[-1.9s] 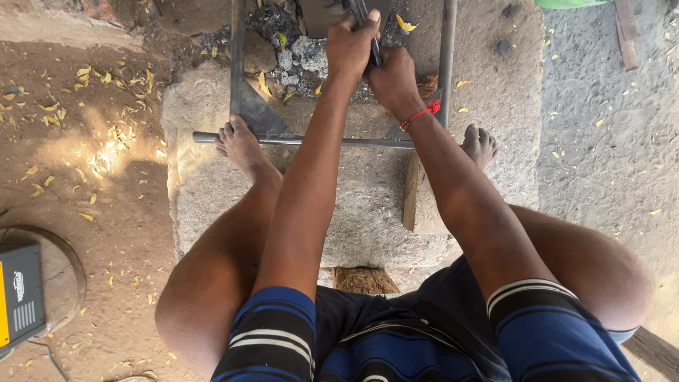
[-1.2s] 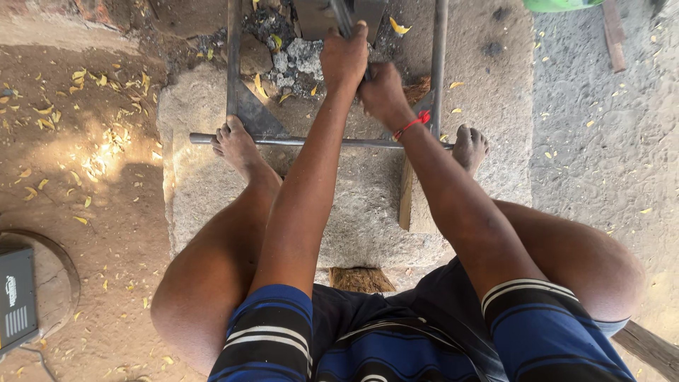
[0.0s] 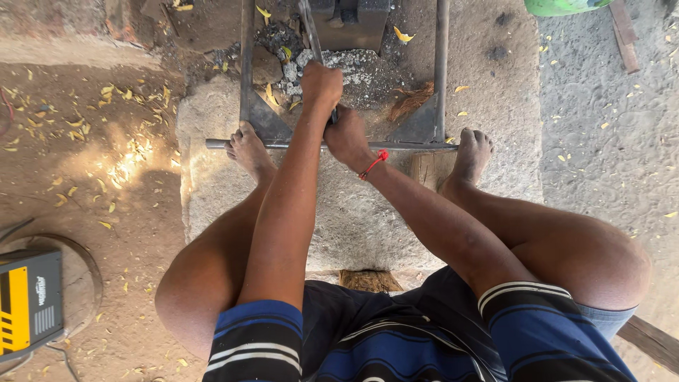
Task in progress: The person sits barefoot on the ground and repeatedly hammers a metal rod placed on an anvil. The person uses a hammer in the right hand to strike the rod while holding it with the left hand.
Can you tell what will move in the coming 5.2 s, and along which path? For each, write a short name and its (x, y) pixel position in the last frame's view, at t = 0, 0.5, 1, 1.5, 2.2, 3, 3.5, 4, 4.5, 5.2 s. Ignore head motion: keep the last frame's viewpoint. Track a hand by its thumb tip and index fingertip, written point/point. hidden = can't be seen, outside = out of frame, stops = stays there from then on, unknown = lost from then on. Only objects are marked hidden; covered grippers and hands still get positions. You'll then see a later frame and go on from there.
long metal tongs: (312, 32) (303, 39) (298, 48) (296, 56) (316, 42) (321, 30) (338, 28) (351, 32) (362, 26) (380, 20)
curved sickle blade: hidden outside (295, 4) (301, 10) hidden hidden hidden hidden hidden hidden
left hand: (332, 73)/(321, 71) (318, 86)/(311, 87) (311, 92)/(309, 104) (311, 104)/(308, 113) (324, 82)/(317, 87) (330, 68)/(324, 67) (365, 39)/(354, 57) (373, 55)/(365, 69) (384, 45)/(377, 61) (401, 30)/(391, 45)
right hand: (319, 121)/(327, 120) (299, 132)/(313, 130) (288, 144)/(304, 140) (282, 156)/(299, 149) (298, 135)/(316, 126) (316, 112)/(330, 107) (339, 99)/(349, 83) (350, 94)/(356, 93) (366, 83)/(373, 94) (386, 74)/(393, 82)

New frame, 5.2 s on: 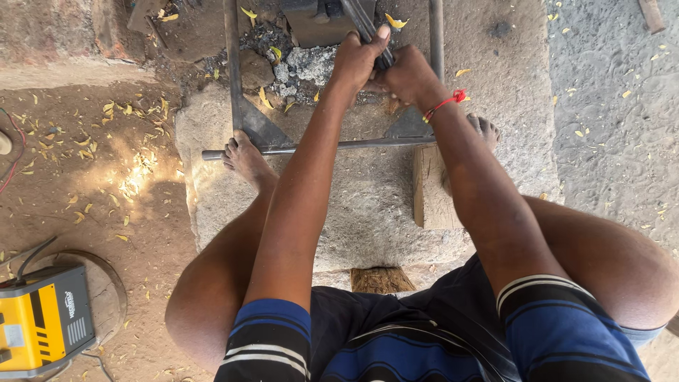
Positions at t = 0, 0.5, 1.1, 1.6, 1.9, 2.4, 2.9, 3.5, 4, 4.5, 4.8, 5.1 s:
long metal tongs: (362, 21) (369, 17) (337, 35) (315, 46) (299, 53) (281, 71) (278, 86) (293, 67) (308, 54) (328, 53) (346, 51) (355, 47)
curved sickle blade: hidden hidden hidden hidden hidden (255, 20) (271, 29) (275, 15) hidden hidden hidden hidden
left hand: (385, 31)/(377, 45) (388, 16)/(377, 27) (362, 53)/(358, 79) (342, 77)/(340, 98) (327, 93)/(327, 111) (306, 116)/(299, 136) (298, 143)/(295, 157) (310, 120)/(304, 135) (326, 94)/(324, 109) (348, 76)/(344, 97) (363, 64)/(362, 84) (373, 52)/(367, 80)
right hand: (374, 78)/(383, 86) (382, 68)/(389, 68) (354, 100)/(366, 110) (333, 125)/(348, 125) (319, 134)/(330, 136) (288, 153)/(301, 156) (283, 178)/(286, 179) (294, 152)/(298, 149) (305, 127)/(314, 131) (330, 122)/(341, 125) (353, 108)/(356, 117) (360, 101)/(364, 112)

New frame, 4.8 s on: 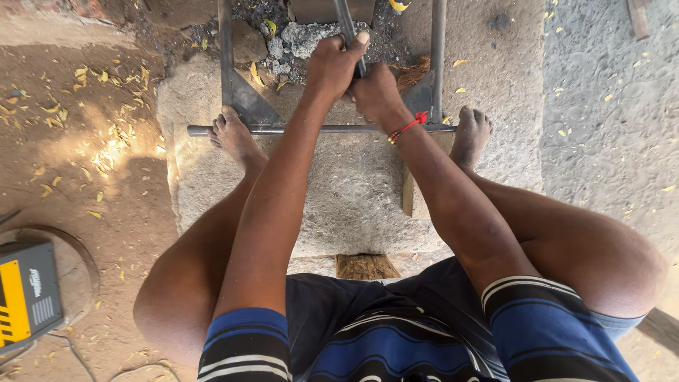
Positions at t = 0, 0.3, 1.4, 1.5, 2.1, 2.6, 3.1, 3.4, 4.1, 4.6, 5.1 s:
long metal tongs: (346, 22) (355, 18) (339, 23) (337, 25) (327, 27) (323, 33) (317, 33) (312, 37) (294, 46) (309, 34) (322, 25)
left hand: (362, 38)/(359, 59) (374, 25)/(364, 56) (359, 39)/(352, 59) (354, 43)/(348, 65) (344, 58)/(343, 77) (341, 66)/(335, 82) (333, 72)/(327, 91) (327, 77)/(323, 94) (306, 91)/(302, 106) (325, 65)/(317, 86) (337, 52)/(334, 75)
right hand: (349, 83)/(352, 94) (357, 76)/(360, 88) (341, 87)/(343, 98) (334, 90)/(339, 98) (319, 103)/(327, 106) (313, 106)/(324, 107) (309, 110)/(317, 116) (304, 111)/(311, 115) (284, 127)/(293, 122) (304, 105)/(307, 106) (317, 95)/(321, 100)

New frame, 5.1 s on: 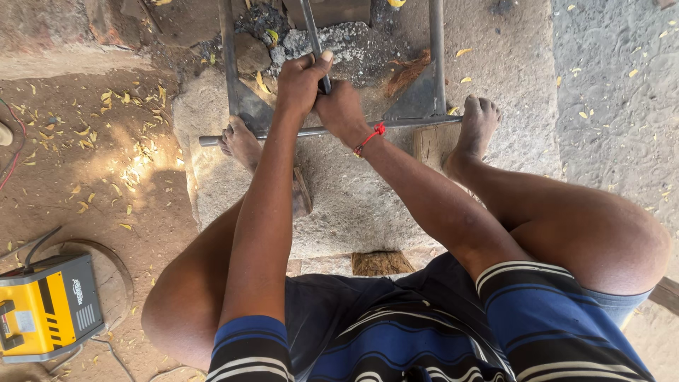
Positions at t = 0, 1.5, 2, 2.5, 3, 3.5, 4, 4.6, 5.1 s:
long metal tongs: (312, 30) (313, 25) (308, 30) (303, 37) (299, 38) (292, 50) (295, 39) (302, 24) (305, 22)
left hand: (329, 55)/(328, 78) (332, 47)/(332, 67) (327, 60)/(328, 80) (324, 70)/(319, 93) (318, 88)/(314, 106) (310, 107)/(304, 122) (317, 96)/(312, 112) (324, 74)/(320, 90) (326, 66)/(323, 83)
right hand: (314, 99)/(319, 104) (320, 98)/(331, 97) (313, 103)/(322, 107) (306, 112)/(316, 119) (297, 123)/(304, 126) (290, 139)/(298, 138) (298, 130)/(305, 135) (303, 110)/(308, 115) (303, 102)/(310, 108)

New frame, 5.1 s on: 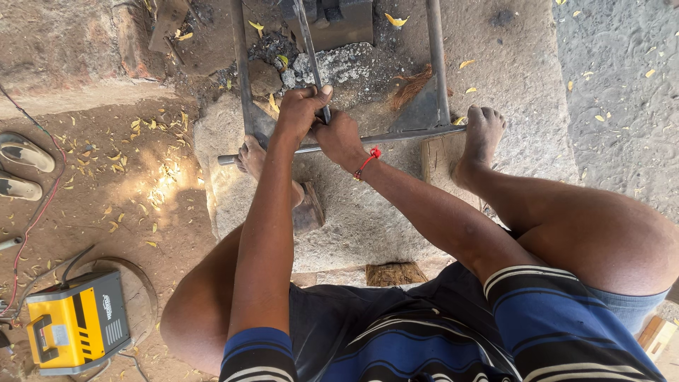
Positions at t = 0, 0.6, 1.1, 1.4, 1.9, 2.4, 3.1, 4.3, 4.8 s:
long metal tongs: (311, 49) (315, 46) (310, 58) (311, 59) (315, 49) (331, 41) (386, 76) outside hidden
curved sickle blade: hidden hidden (290, 10) hidden hidden hidden (369, 4) hidden hidden
left hand: (332, 88)/(330, 104) (332, 82)/(330, 96) (326, 103)/(324, 118) (326, 102)/(324, 116) (333, 80)/(333, 100) (326, 75)/(306, 84) (304, 174)/(297, 147) (275, 170)/(270, 162) (264, 179)/(263, 177)
right hand: (312, 123)/(319, 127) (313, 116)/(320, 120) (307, 133)/(316, 134) (308, 132)/(318, 133) (315, 122)/(331, 122) (334, 80)/(345, 94) (390, 148)/(395, 158) (503, 10)/outside unknown

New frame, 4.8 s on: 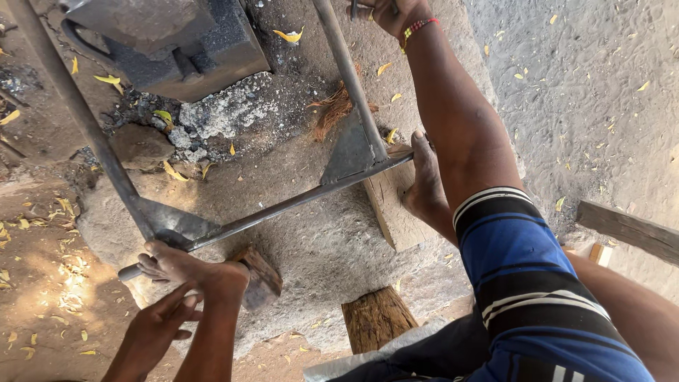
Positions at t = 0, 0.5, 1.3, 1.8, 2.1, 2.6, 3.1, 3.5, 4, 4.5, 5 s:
long metal tongs: hidden hidden hidden (256, 129) (248, 123) (242, 126) (256, 98) (237, 150) (243, 135) (243, 113) (244, 110)
left hand: (193, 297)/(192, 285) (199, 281)/(200, 264) outside/(284, 346) outside/(265, 372) outside/(258, 369) outside/(264, 379) outside/(258, 373) outside/(263, 375) outside outside/(285, 360) (286, 372)/(282, 325)

